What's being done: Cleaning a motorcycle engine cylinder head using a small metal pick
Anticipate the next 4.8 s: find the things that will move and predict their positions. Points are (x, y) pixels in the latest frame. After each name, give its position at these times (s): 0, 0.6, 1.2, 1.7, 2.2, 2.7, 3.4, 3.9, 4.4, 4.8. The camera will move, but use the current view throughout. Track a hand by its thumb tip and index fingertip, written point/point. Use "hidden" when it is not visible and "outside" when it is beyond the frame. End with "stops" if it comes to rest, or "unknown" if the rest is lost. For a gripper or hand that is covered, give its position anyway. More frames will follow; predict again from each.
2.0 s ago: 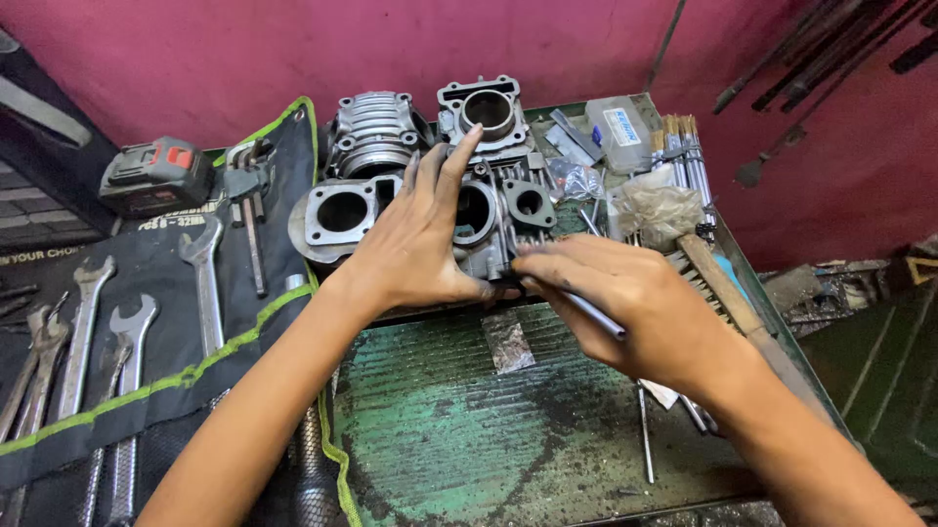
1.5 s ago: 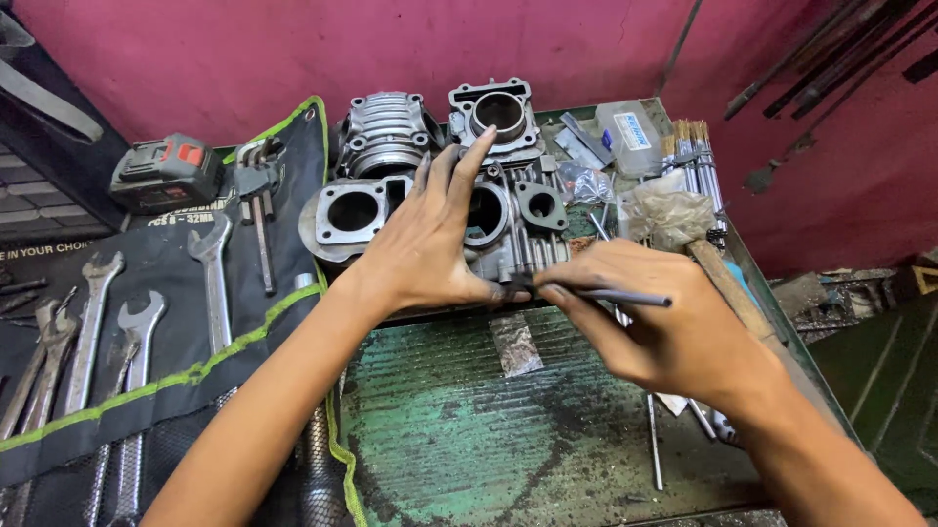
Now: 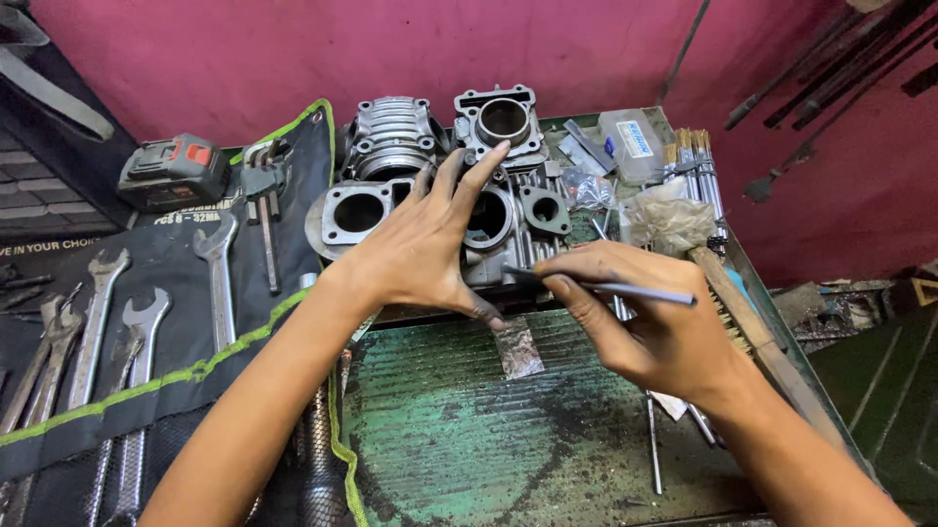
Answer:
small metal pick with silver handle: (601, 285) (600, 277) (603, 289) (569, 307) (562, 298) (585, 290) (605, 275) (601, 277) (622, 254) (611, 254)
right hand: (555, 287)/(541, 272) (553, 287)/(541, 268) (551, 282)/(537, 260) (545, 297)/(525, 271) (534, 307)/(516, 274) (551, 291)/(533, 265) (576, 265)/(556, 240) (562, 269)/(546, 250) (578, 242)/(569, 228) (570, 256)/(554, 242)

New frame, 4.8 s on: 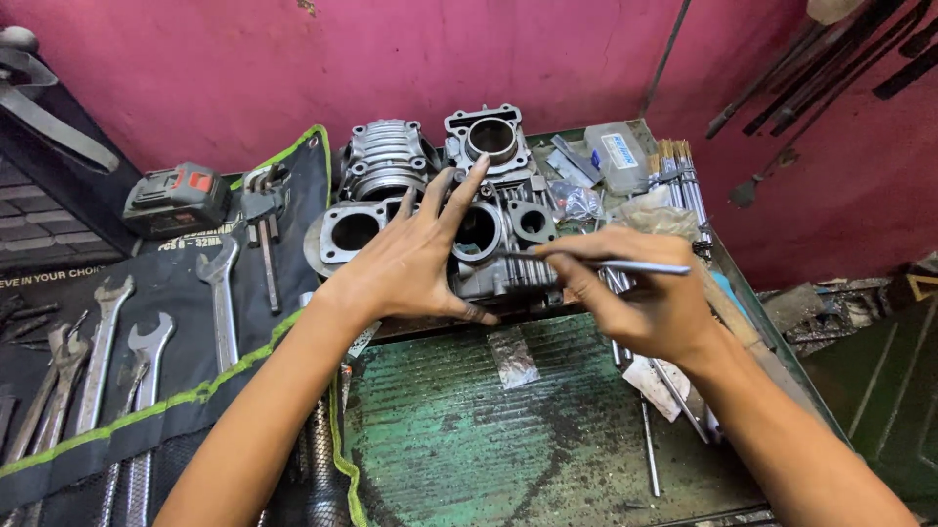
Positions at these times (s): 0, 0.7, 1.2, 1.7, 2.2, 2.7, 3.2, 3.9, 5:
small metal pick with silver handle: (592, 261) (573, 283) (595, 244) (577, 245) (603, 247) (579, 264) (576, 287) (593, 283) (649, 259)
left hand: (494, 334)/(483, 161) (491, 335)/(464, 163) (493, 334)/(464, 164) (493, 334)/(466, 163) (491, 334)/(463, 164) (493, 331)/(465, 166) (480, 323)/(470, 161) (486, 319)/(475, 193) (475, 278)/(453, 181)
right hand: (554, 263)/(539, 251) (540, 280)/(536, 268) (556, 240)/(552, 232) (547, 245)/(538, 230) (565, 247)/(564, 243) (545, 262)/(536, 243) (540, 273)/(531, 268) (557, 282)/(553, 286) (606, 244)/(598, 256)

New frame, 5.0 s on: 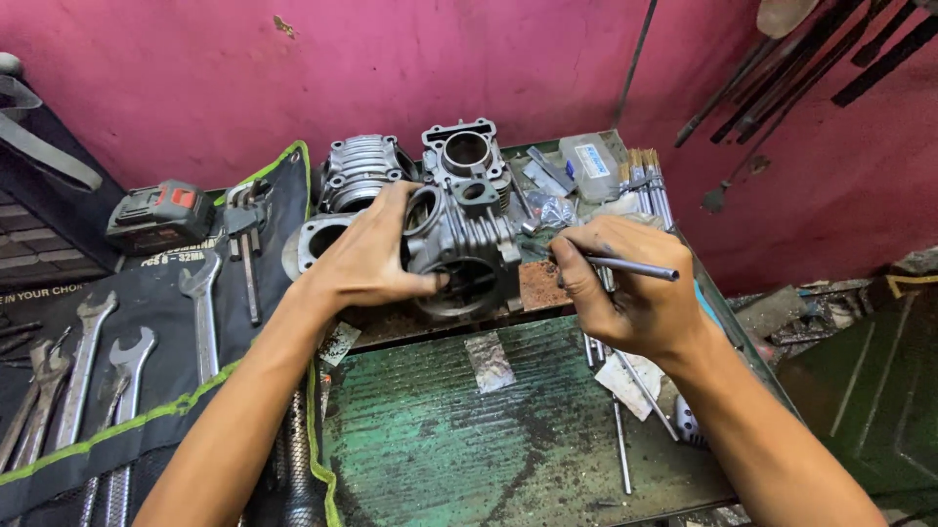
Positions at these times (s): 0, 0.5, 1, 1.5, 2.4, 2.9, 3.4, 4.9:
small metal pick with silver handle: (598, 259) (600, 263) (602, 260) (564, 275) (534, 318) (544, 303) (540, 305) (548, 304)
left hand: (446, 284)/(424, 191) (451, 286)/(432, 191) (455, 278)/(431, 191) (463, 267)/(423, 189) (465, 258)/(424, 175) (464, 254)/(425, 180) stops
right hand: (558, 246)/(552, 258) (552, 251)/(545, 260) (553, 245)/(539, 251) (536, 272)/(534, 283) (515, 314)/(496, 292) (527, 299)/(508, 272) (523, 305)/(502, 282) (532, 301)/(512, 274)

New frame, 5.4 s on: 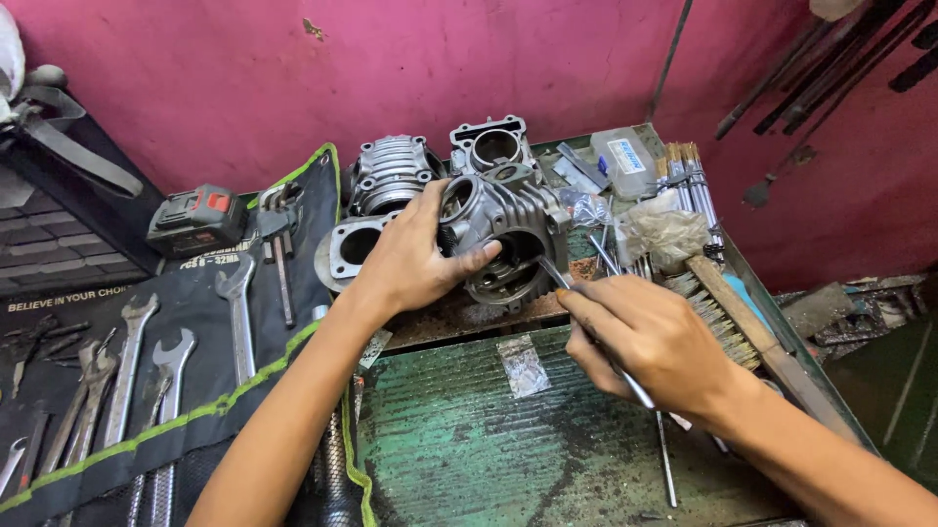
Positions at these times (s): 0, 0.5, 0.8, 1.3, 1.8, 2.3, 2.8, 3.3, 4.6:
finned aluminium cylinder head: (500, 236) (499, 236) (501, 235) (501, 236) (501, 246) (503, 250) stops
small metal pick with silver handle: (594, 331) (583, 312) (585, 329) (598, 339) (645, 286) (656, 281) (687, 282) (720, 271) (710, 283)
left hand: (500, 249)/(457, 181) (501, 252)/(456, 181) (499, 248)/(455, 183) (500, 248)/(457, 181) (493, 267)/(460, 182) (495, 280)/(469, 183) (495, 286)/(472, 182) stops
right hand: (571, 327)/(560, 302) (564, 313)/(549, 276) (564, 331)/(554, 293) (574, 323)/(569, 300) (611, 272)/(594, 236) (621, 274)/(597, 254) (639, 262)/(608, 257) (670, 252)/(632, 250) (672, 279)/(631, 292)

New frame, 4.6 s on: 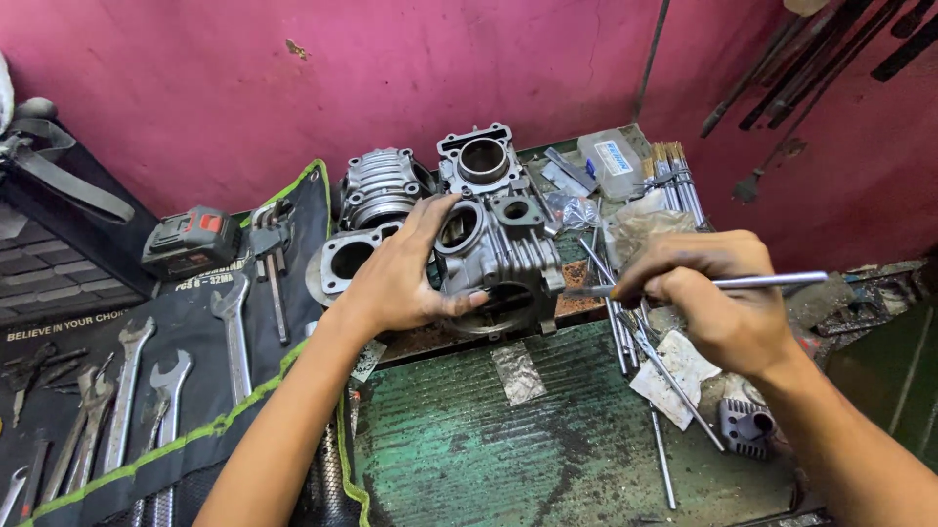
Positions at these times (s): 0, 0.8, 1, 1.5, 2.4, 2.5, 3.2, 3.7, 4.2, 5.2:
finned aluminium cylinder head: (495, 265) (496, 263) (496, 262) (497, 265) (493, 256) (499, 258) (500, 237) (520, 260) (513, 258) (531, 265)
small metal pick with silver handle: (692, 285) (678, 292) (662, 264) (674, 243) (645, 259) (650, 268) (629, 337) (657, 329) (616, 310) (554, 367)
left hand: (485, 302)/(461, 196) (487, 299)/(461, 198) (487, 298)/(461, 197) (486, 303)/(461, 199) (489, 281)/(470, 176) (499, 290)/(475, 184) (490, 246)/(471, 167) (511, 261)/(493, 190) (499, 258)/(487, 193) (504, 356)/(519, 194)
right hand: (655, 283)/(616, 297) (631, 274)/(606, 287) (622, 249)/(618, 222) (634, 236)/(633, 219) (612, 246)/(612, 231) (617, 248)/(616, 233) (590, 317)/(591, 317) (622, 299)/(618, 291) (589, 295)/(579, 280) (534, 361)/(508, 338)

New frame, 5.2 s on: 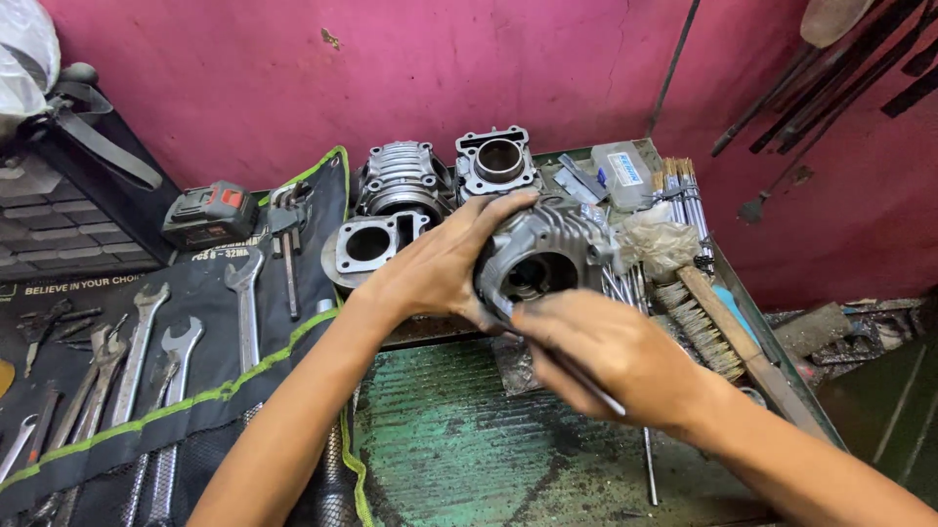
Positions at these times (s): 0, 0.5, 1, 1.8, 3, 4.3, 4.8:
small metal pick with silver handle: (554, 351) (574, 360) (602, 277) (590, 263) (556, 368) (582, 323) (598, 296)
left hand: (505, 344)/(533, 191) (506, 337)/(525, 192) (498, 330)/(526, 194) (506, 327)/(525, 193) (498, 323)/(512, 191) (488, 323)/(513, 192) (491, 325)/(514, 193)
right hand: (535, 345)/(513, 321) (547, 361)/(535, 321) (557, 289)/(551, 266) (557, 258)/(547, 239) (530, 356)/(521, 333) (557, 316)/(545, 291) (569, 288)/(555, 262)

